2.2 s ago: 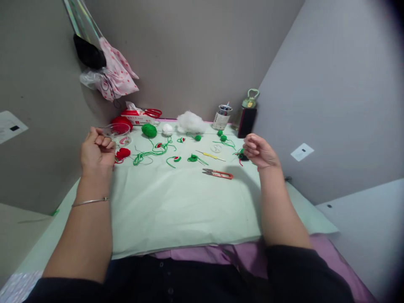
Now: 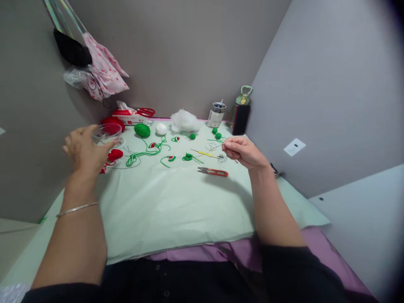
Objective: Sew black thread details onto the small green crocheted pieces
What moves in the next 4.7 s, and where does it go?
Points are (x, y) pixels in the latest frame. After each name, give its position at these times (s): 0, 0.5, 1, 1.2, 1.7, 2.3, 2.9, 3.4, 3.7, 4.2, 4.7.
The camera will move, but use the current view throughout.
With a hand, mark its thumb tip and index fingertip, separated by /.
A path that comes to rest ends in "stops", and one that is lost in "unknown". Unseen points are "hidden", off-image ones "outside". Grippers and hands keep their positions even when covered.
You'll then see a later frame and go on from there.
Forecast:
black sewing thread: (213, 151) (193, 170) (171, 143) (171, 158) (190, 162) (188, 148) (168, 143) (152, 157) (151, 158) (153, 158) (175, 155)
left hand: (120, 138)/(113, 136) (191, 168)/(192, 175) (118, 132)/(121, 133) (141, 141)/(134, 126) (183, 159)/(184, 167) (172, 150)/(173, 157) (147, 139)/(148, 143) (139, 136)/(139, 142) (142, 136)/(142, 143) (152, 140)/(155, 145) (165, 146)/(167, 151)
right hand: (224, 143)/(223, 150) (195, 163)/(195, 170) (213, 147)/(214, 155) (203, 154)/(205, 161) (201, 149)/(193, 162) (210, 147)/(210, 148) (235, 131)/(233, 135) (255, 128)/(255, 114) (261, 123)/(253, 113) (225, 142)/(223, 138) (186, 169)/(185, 170)

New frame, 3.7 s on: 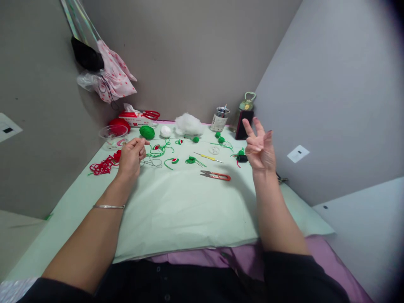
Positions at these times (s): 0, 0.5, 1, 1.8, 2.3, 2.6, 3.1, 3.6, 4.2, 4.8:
black sewing thread: (157, 160) (157, 160) (179, 157) (191, 168) (191, 168) (192, 167) stops
sewing needle: hidden hidden hidden hidden hidden (195, 166) (195, 163) (194, 165) (195, 164) (201, 158)
left hand: (148, 138)/(148, 145) (158, 142)/(160, 147) (170, 149)/(172, 154) (192, 168)/(190, 173) (191, 166)/(188, 171) (193, 165)/(192, 173) (193, 167)/(189, 171) stops
right hand: (265, 130)/(257, 119) (228, 147)/(226, 142) (190, 172)/(188, 173) (198, 157)/(194, 168) (194, 168)/(194, 170) (195, 165)/(194, 168) (194, 161)/(195, 165) (192, 167)/(193, 168) (192, 165)/(193, 167) (195, 159)/(196, 161)

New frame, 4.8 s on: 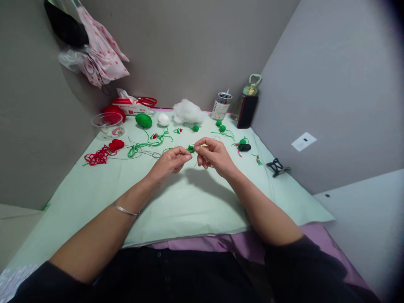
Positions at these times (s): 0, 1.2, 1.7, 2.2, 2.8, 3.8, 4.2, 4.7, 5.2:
black sewing thread: (192, 154) (191, 154) (190, 156) (190, 155) (189, 156) (185, 153) (187, 151) (191, 143) (191, 132)
sewing needle: (201, 146) (199, 148) (197, 152) (198, 149) (196, 152) (181, 149) (178, 146) hidden hidden
left hand: (193, 155)/(189, 159) (192, 152)/(189, 158) (191, 155)/(187, 157) (191, 155)/(187, 158) (189, 155)/(185, 156) (184, 146)/(177, 153) (180, 142)/(177, 147) (163, 133)/(160, 139) (145, 126)/(141, 131)
right hand: (194, 147)/(195, 150) (191, 150)/(193, 154) (190, 155)/(192, 157) (191, 151)/(192, 154) (189, 156)/(192, 157) (190, 155)/(191, 157) (198, 145)/(198, 147) (228, 136)/(226, 141) (252, 121)/(251, 123)

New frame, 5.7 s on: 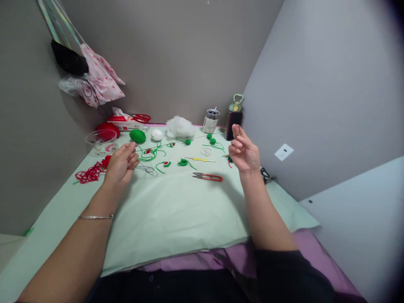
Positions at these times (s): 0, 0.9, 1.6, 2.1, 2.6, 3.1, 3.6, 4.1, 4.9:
black sewing thread: (155, 164) (185, 168) (178, 181) (179, 183) (190, 190) (174, 171) (172, 171) (180, 174) (178, 175)
left hand: (139, 143)/(134, 149) (175, 166)/(177, 161) (181, 170)/(182, 177) (181, 173)/(180, 180) (182, 210)/(190, 211) (172, 171)/(170, 180) (168, 161)/(167, 168) (180, 168)/(180, 165) (178, 163)/(181, 165)
right hand: (237, 138)/(238, 127) (196, 160)/(193, 161) (202, 146)/(200, 150) (186, 172)/(186, 178) (202, 157)/(209, 165) (192, 165)/(190, 169) (194, 165)/(191, 167) (181, 171)/(180, 172) (184, 164)/(184, 169)

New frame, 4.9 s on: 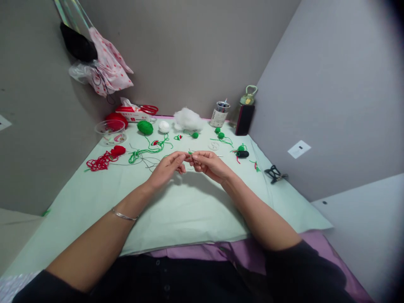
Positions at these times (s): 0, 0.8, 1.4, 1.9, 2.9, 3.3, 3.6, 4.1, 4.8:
black sewing thread: (186, 167) (187, 174) (185, 175) (185, 177) stops
left hand: (187, 155)/(190, 158) (193, 166)/(189, 166) (179, 149)/(182, 155) (188, 162)/(194, 149) (189, 165)/(194, 148) (188, 163)/(192, 149) (187, 163)/(192, 150) (183, 164)/(194, 151) (186, 157)/(183, 157)

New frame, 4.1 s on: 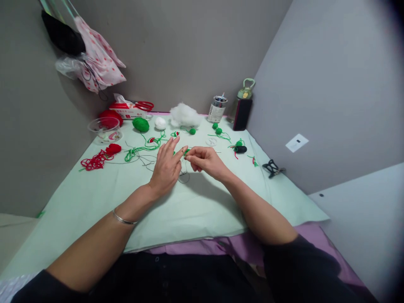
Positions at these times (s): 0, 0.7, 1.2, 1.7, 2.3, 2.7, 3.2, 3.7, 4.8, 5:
black sewing thread: (184, 174) (181, 175) (181, 145) (172, 138) (189, 136) (204, 132) (199, 152) (194, 161) (184, 165) (188, 161)
sewing needle: hidden hidden hidden hidden (272, 114) (302, 121) (289, 119) (278, 117) (193, 153) (196, 149)
left hand: (180, 160)/(191, 147) (182, 153)/(180, 153) (157, 137)/(155, 137) (97, 129)/(92, 127) (100, 147)/(96, 146) (98, 147)/(93, 147) (94, 144)/(88, 144) (131, 151)/(129, 148) (177, 154)/(173, 155) (180, 158)/(176, 159)
right hand: (187, 155)/(188, 159) (187, 157)/(187, 160) (202, 149)/(201, 151) (220, 136)/(222, 138) (276, 115)/(274, 121) (297, 130)/(295, 129) (319, 131)/(330, 138) (272, 122)/(278, 121) (194, 154)/(194, 158) (197, 148)/(198, 153)

